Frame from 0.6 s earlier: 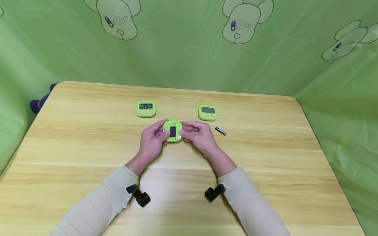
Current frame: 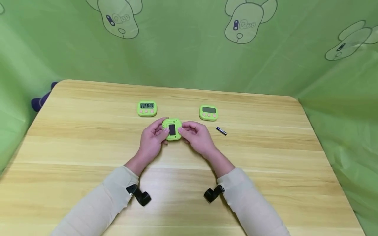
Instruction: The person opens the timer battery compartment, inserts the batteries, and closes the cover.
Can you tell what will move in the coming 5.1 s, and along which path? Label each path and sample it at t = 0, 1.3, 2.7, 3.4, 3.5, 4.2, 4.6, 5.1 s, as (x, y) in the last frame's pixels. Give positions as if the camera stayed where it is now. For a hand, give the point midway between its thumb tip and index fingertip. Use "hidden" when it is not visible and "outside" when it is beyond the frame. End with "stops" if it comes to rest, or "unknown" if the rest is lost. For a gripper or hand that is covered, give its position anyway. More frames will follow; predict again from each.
green digital timer: (172, 129) (175, 121) (177, 110) stops
left hand: (178, 124) (177, 123) (181, 110) (182, 117) (184, 119) (209, 124) (214, 115) (213, 114)
right hand: (188, 129) (192, 124) (194, 110) (198, 124) (203, 128) (225, 125) (225, 120) (223, 117)

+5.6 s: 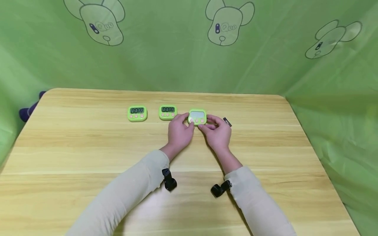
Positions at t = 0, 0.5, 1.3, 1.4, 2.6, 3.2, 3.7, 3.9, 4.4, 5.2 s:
green digital timer: (197, 117) (190, 124) (176, 130) (177, 131) (175, 133) stops
small black battery: (227, 122) (234, 118) stops
left hand: (200, 118) (193, 124) (179, 129) stops
right hand: (212, 121) (206, 127) (191, 135) (192, 135) (191, 132) (191, 133) (191, 134) (191, 134) (191, 134) (194, 131)

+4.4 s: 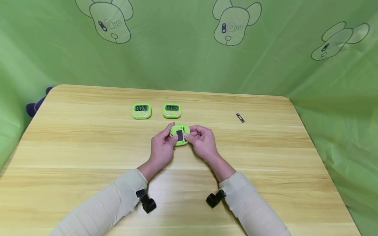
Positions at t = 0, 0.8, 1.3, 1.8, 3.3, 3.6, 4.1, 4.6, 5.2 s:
small black battery: (240, 117) (240, 117) (240, 117) (240, 117) (238, 117) (243, 115) (241, 120) (238, 123) (222, 122)
green battery cover: (187, 134) (189, 131) (202, 132) (206, 134) stops
right hand: (195, 132) (198, 130) (210, 134) (217, 133) (248, 118) (253, 117) (251, 120) (248, 121) (231, 123)

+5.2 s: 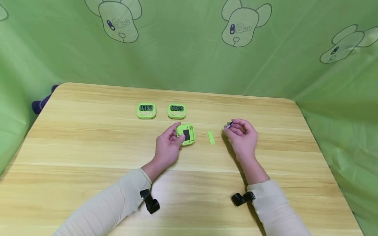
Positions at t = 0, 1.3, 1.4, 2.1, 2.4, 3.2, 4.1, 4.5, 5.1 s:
small black battery: (230, 125) (196, 135) stops
green battery cover: (211, 138) hidden hidden hidden hidden hidden (212, 137) (207, 138) (198, 136)
right hand: (237, 125) (205, 138) (204, 139) (203, 138) (203, 136) (203, 137) (222, 132) (217, 136) (208, 136)

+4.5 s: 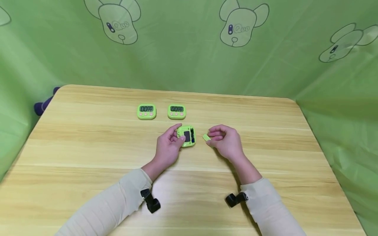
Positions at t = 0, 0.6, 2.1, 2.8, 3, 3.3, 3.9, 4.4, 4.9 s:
green digital timer: (186, 136) (186, 136) (187, 138) (186, 132) (188, 132) (189, 131) (197, 126) (204, 119) (205, 114)
green battery cover: (207, 138) (197, 136) (195, 136) hidden hidden hidden hidden hidden hidden
left hand: (193, 130) (193, 131) (194, 132) (190, 129) (192, 130) (193, 130) (201, 126) (207, 119) (206, 117)
right hand: (217, 136) (208, 136) (203, 137) (203, 135) (204, 136) (207, 134) (212, 130) (218, 121) (219, 117)

